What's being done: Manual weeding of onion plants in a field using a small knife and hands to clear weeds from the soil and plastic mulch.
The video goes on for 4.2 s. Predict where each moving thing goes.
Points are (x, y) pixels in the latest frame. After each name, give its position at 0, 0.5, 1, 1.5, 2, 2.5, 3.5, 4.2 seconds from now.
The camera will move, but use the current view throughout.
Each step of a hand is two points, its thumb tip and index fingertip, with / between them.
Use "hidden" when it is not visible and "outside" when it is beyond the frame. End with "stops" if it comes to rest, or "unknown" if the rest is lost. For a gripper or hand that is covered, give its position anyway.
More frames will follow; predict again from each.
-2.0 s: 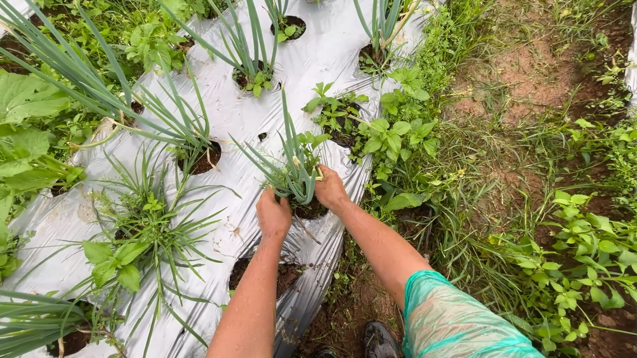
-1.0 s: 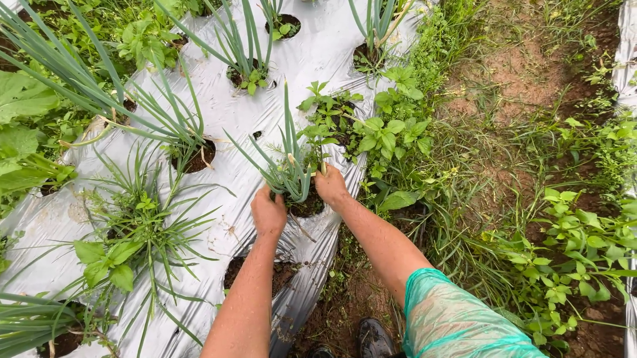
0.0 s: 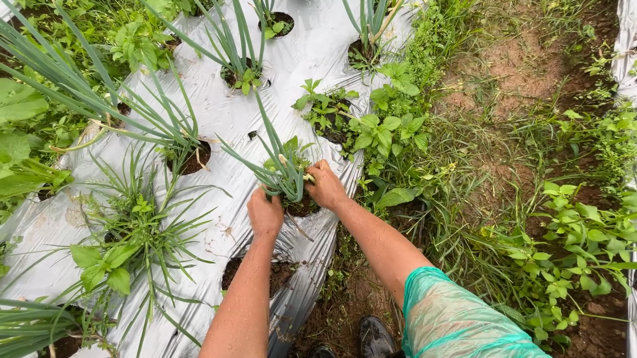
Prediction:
left hand: (276, 197)/(273, 193) (276, 197)/(275, 190) (276, 197)/(276, 189) (280, 197)/(282, 196) (287, 191)/(284, 192) (282, 190)/(281, 191) (285, 187)/(288, 186) (277, 185)/(276, 186)

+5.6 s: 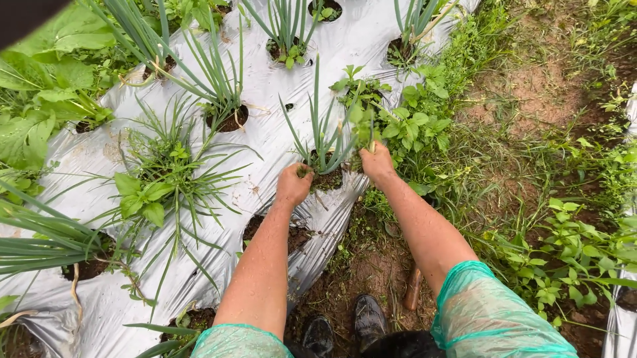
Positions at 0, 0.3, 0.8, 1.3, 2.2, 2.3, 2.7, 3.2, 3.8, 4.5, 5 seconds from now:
small knife with pale handle: (371, 140) (352, 147) (347, 146) (365, 136) (360, 152) (363, 157) (360, 169) (370, 172) (404, 150) (358, 151) (345, 156)
bunch of small leafy weeds: (362, 127) (343, 133) (341, 128) (360, 121) (354, 140) (356, 145) (356, 160) (364, 156) (383, 165) (413, 193) (413, 193)
left hand: (310, 174)/(309, 172) (314, 173)/(311, 171) (314, 173)/(312, 173) (312, 173)/(309, 173) (316, 182)/(314, 185) (323, 188)/(319, 192) (372, 189)/(349, 189) (380, 191)/(374, 188) (404, 204)/(379, 182) (344, 190)/(340, 185) (309, 171)/(309, 167)
right hand: (357, 153)/(360, 151) (335, 157)/(344, 158) (333, 152)/(335, 158) (351, 142)/(352, 144) (342, 172)/(353, 160) (352, 173)/(363, 161) (359, 176)/(357, 178) (364, 184)/(377, 173) (402, 163)/(403, 160) (349, 160)/(353, 167) (334, 163)/(336, 169)

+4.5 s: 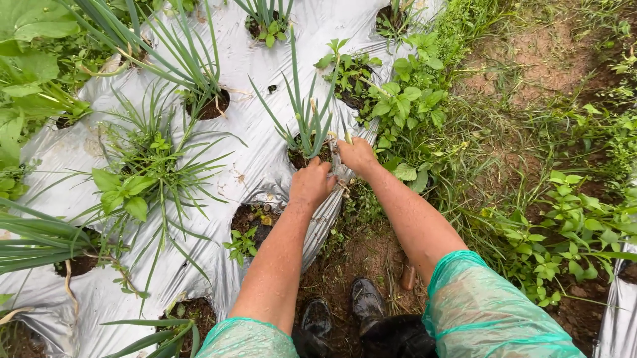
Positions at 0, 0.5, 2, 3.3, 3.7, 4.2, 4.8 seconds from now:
small knife with pale handle: (347, 134) (334, 141) (322, 147) hidden (331, 135) (328, 138) (329, 132)
left hand: (334, 177)/(329, 172) (295, 159)/(296, 155) (300, 160)/(305, 156) (295, 158)/(308, 154) (292, 156)/(295, 154) stops
right hand: (338, 144)/(344, 152) (323, 149)/(325, 154) (309, 147)/(317, 152) (312, 146)/(318, 151) (327, 136)/(330, 138) (320, 154)/(321, 150) (330, 143)/(331, 140)

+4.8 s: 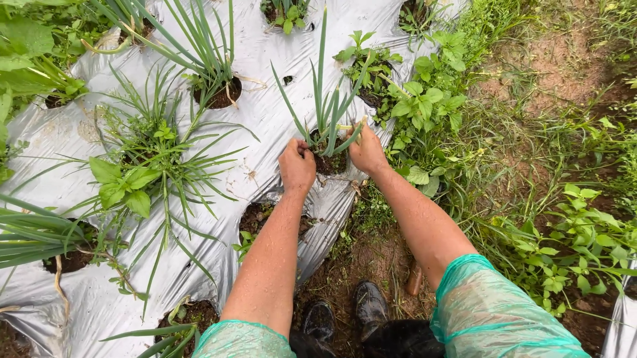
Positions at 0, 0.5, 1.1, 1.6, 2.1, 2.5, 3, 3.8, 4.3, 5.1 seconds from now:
small knife with pale handle: (347, 128) (366, 132) (387, 136) (372, 174) (285, 188) (237, 183) (219, 169) (203, 160) (192, 169) (187, 170)
clump of long grassy weeds: (159, 149) (159, 149) (159, 149) (159, 149) (159, 149) (159, 149) (159, 149) (159, 149) (159, 149) (143, 145)
left hand: (308, 152)/(309, 150) (309, 152)/(310, 149) (321, 153)/(319, 151) (317, 170)/(313, 167) (253, 192)/(250, 185) (223, 197)/(219, 188) (208, 192)/(212, 185) (196, 175)/(183, 160) (174, 181)/(159, 169) (163, 168)/(154, 169)
right hand: (348, 139)/(349, 137) (337, 162)/(342, 160) (383, 150)/(388, 149) (381, 189)/(395, 188) (290, 204)/(305, 207) (243, 196)/(246, 184) (222, 178)/(226, 168) (215, 173)/(215, 164) (208, 180)/(207, 166) (194, 173)/(193, 171)

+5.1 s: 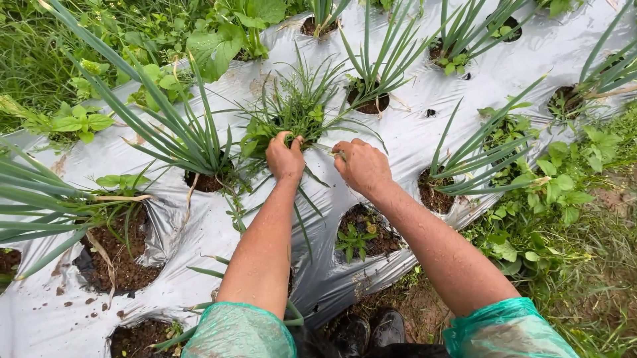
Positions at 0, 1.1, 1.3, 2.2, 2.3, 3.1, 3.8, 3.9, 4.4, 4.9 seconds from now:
small knife with pale handle: (332, 151) (314, 153) (309, 151) (310, 149) (310, 149) (309, 146) (307, 147) (306, 147) (304, 149) (310, 148)
right hand: (339, 156)/(335, 154) (322, 158)/(324, 157) (317, 157)/(319, 158) (314, 150)/(318, 157) (316, 150)/(319, 158) (315, 148)/(318, 156) (314, 147)/(319, 154) (311, 147)/(318, 153) (312, 152)/(318, 159) (317, 152)/(322, 157)

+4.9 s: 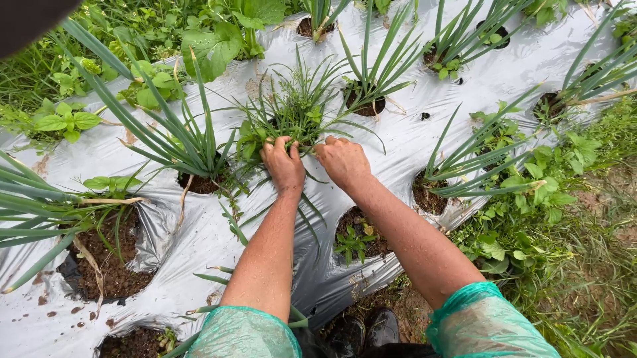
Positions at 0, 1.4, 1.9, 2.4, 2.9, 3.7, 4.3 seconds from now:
right hand: (318, 153)/(323, 158) (317, 149)/(317, 146) (312, 146)/(311, 145) (309, 148)/(307, 149) (305, 147)/(307, 147) (311, 145)/(311, 144) (329, 150)/(330, 155)

